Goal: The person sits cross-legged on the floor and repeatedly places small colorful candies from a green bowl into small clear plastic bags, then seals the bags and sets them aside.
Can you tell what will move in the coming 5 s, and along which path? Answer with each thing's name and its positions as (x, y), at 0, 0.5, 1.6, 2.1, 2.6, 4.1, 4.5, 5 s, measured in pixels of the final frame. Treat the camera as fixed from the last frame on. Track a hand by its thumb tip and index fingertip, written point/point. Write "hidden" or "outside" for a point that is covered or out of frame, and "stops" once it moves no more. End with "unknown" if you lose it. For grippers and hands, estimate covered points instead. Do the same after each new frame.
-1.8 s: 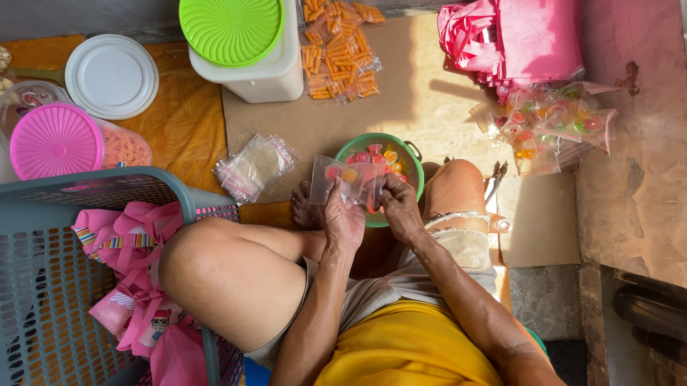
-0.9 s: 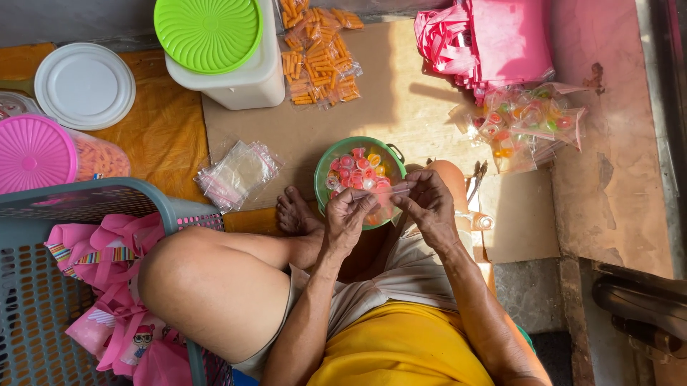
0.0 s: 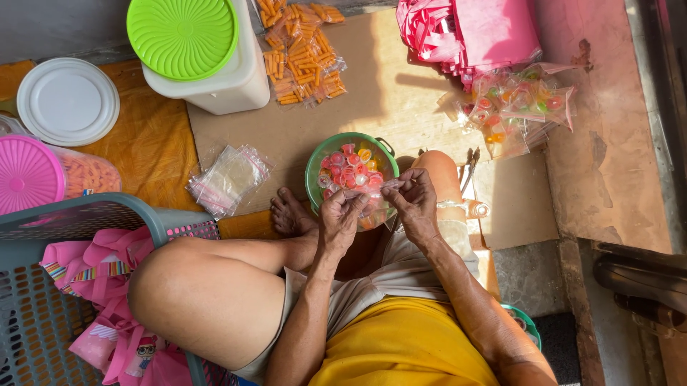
clear plastic candy bag: (371, 206) (370, 204) (376, 201) (372, 216) (370, 214) (520, 129) stops
left hand: (367, 195)/(366, 192) (373, 200)/(361, 186) (361, 202)/(349, 191) (371, 210)/(366, 201) (364, 203)/(357, 198) (232, 175)/(228, 170) (251, 166)/(243, 166) (241, 168)/(230, 155)
right hand: (385, 189)/(402, 177) (379, 196)/(395, 182) (394, 191)/(407, 185) (377, 222)/(379, 209) (402, 212)/(403, 217) (422, 174)/(435, 166) stops

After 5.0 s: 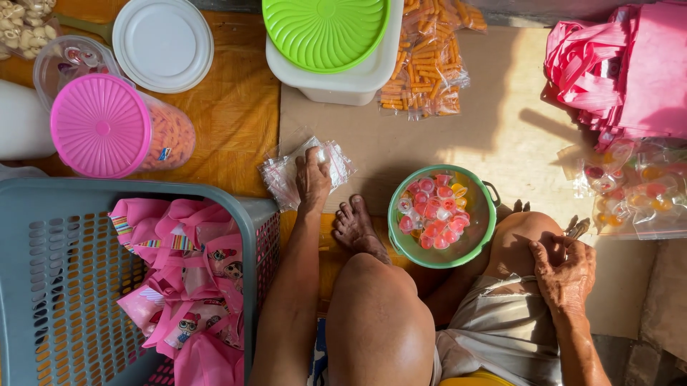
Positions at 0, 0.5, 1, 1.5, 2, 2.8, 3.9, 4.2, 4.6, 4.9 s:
clear plastic candy bag: hidden hidden (367, 179) (482, 244) (485, 305) (469, 251) (410, 246) (402, 237) (394, 237) (406, 240)
yellow jelly candy: hidden hidden hidden hidden hidden hidden hidden hidden (477, 235) (431, 261)
left hand: (324, 165)/(317, 149) (318, 167)/(320, 165) (353, 174)/(354, 169) (470, 241)/(474, 217) (503, 314)/(479, 291) (478, 288)/(486, 286) (418, 239)/(415, 231) (410, 231)/(408, 230) (401, 224)/(405, 225) (416, 230)/(410, 229)
right hand: (535, 245)/(554, 239) (536, 244)/(555, 239) (473, 222)/(495, 200) (485, 239)/(505, 228) (486, 279)/(488, 288) (480, 266)/(480, 259) (467, 207)/(460, 192) (466, 199)/(467, 197) (468, 251)/(467, 247) (442, 263)/(441, 260)

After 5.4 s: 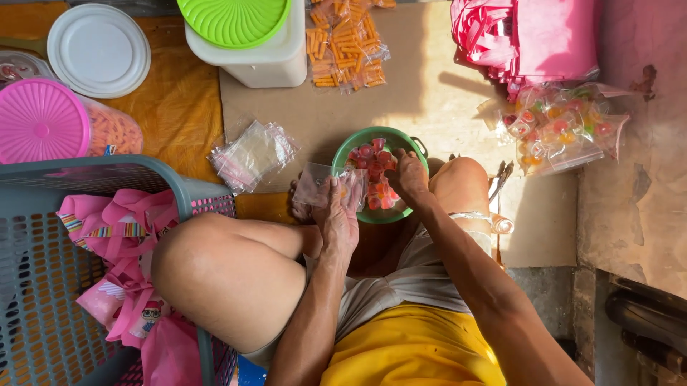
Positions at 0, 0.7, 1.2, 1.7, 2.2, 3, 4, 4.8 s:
clear plastic candy bag: (330, 188) (338, 189) (332, 182) (333, 184) (336, 183) (343, 183) (358, 179) (393, 206)
red jelly candy: hidden (361, 192) (347, 179) (345, 180) (351, 181) (355, 183) (366, 178) hidden
whitish jelly candy: hidden hidden hidden hidden (386, 176) (360, 198) (367, 195) hidden
left hand: (337, 179)/(331, 176) (344, 178)/(338, 173) (332, 171)/(331, 171) (328, 175)/(330, 171) (335, 175)/(337, 171) (348, 177)/(352, 175) (340, 180)/(355, 171) (392, 192)/(395, 199)
right hand: (387, 175)/(394, 160) (366, 199)/(371, 187) (383, 156)/(384, 151) (383, 182)/(389, 172) (380, 178)/(382, 175) (355, 205)/(362, 189) (384, 189)/(379, 194) (430, 191)/(437, 184)

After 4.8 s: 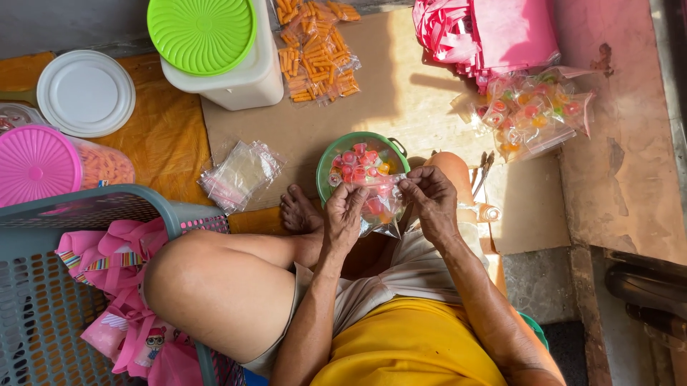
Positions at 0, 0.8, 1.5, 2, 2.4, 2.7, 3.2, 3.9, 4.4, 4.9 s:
clear plastic candy bag: (378, 204) (379, 206) (376, 197) (374, 203) (377, 203) (382, 202) (395, 201) (562, 108) stops
left hand: (366, 186)/(370, 193) (371, 188)/(374, 196) (380, 197)/(367, 188) (384, 198)/(366, 179) (367, 196)/(352, 183) (363, 193)/(349, 188) (374, 190)/(369, 187) (203, 142)/(202, 137) (255, 158)/(246, 141) (251, 158)/(249, 149)
right hand: (404, 182)/(410, 175) (399, 184)/(410, 175) (383, 195)/(402, 179) (388, 198)/(404, 184) (398, 193)/(414, 184) (407, 192)/(417, 185) (438, 186)/(416, 177) (531, 187)/(530, 189) (459, 184)/(462, 188) (457, 182)/(460, 185)

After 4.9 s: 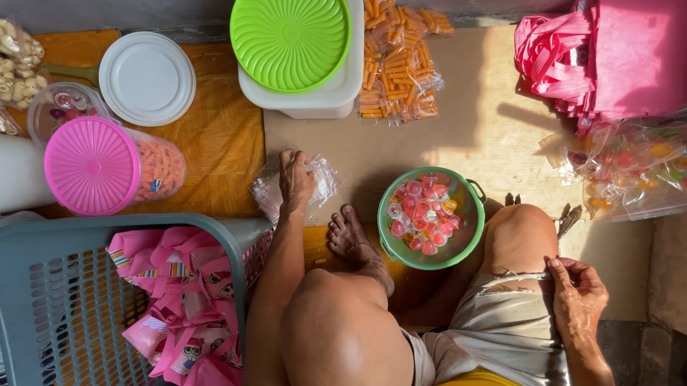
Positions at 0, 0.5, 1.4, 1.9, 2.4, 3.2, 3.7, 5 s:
clear plastic candy bag: hidden (315, 183) (446, 290) (439, 273) (450, 251) (366, 221) stops
left hand: (309, 175)/(309, 166) (316, 185)/(315, 174) (462, 286)/(437, 263) (427, 264)/(427, 259) (433, 252)/(440, 253) (375, 209)/(370, 212) (372, 208)/(372, 210) (390, 206)/(374, 207)
right hand: (553, 258)/(556, 261) (512, 252)/(526, 241) (440, 293)/(462, 272) (444, 274)/(452, 266) (459, 253)/(467, 251) (420, 213)/(420, 203) (395, 226)/(394, 205) (400, 234)/(396, 227)

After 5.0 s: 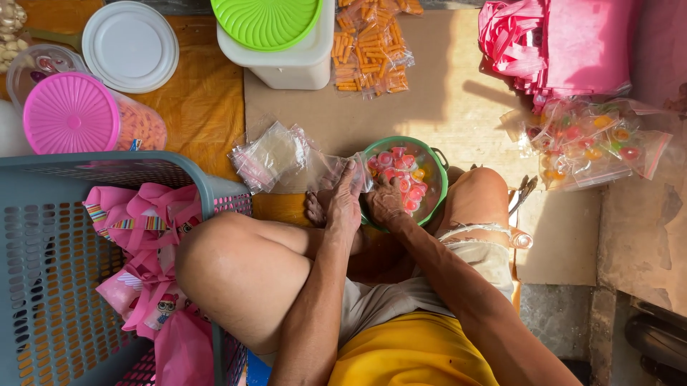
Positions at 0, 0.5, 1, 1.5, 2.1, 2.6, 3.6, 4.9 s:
clear plastic candy bag: (335, 174) (345, 169) (349, 168) (340, 168) (354, 168) (350, 169) (363, 175) (368, 175)
green jelly candy: hidden (386, 178) hidden hidden (363, 180) (359, 178) (374, 191) hidden
left hand: (359, 159)/(346, 165) (370, 164)/(351, 162) (375, 166)/(355, 159) (366, 157)/(367, 152) (354, 157)/(348, 152) (358, 159)/(352, 158) (381, 170)/(372, 164) (388, 173)/(380, 164)
right hand: (373, 199)/(369, 193) (384, 187)/(385, 174) (375, 185)/(377, 175) (368, 177)/(374, 174) (375, 183)/(373, 177) (382, 215)/(379, 206) (391, 186)/(390, 181) (391, 189)/(395, 178)

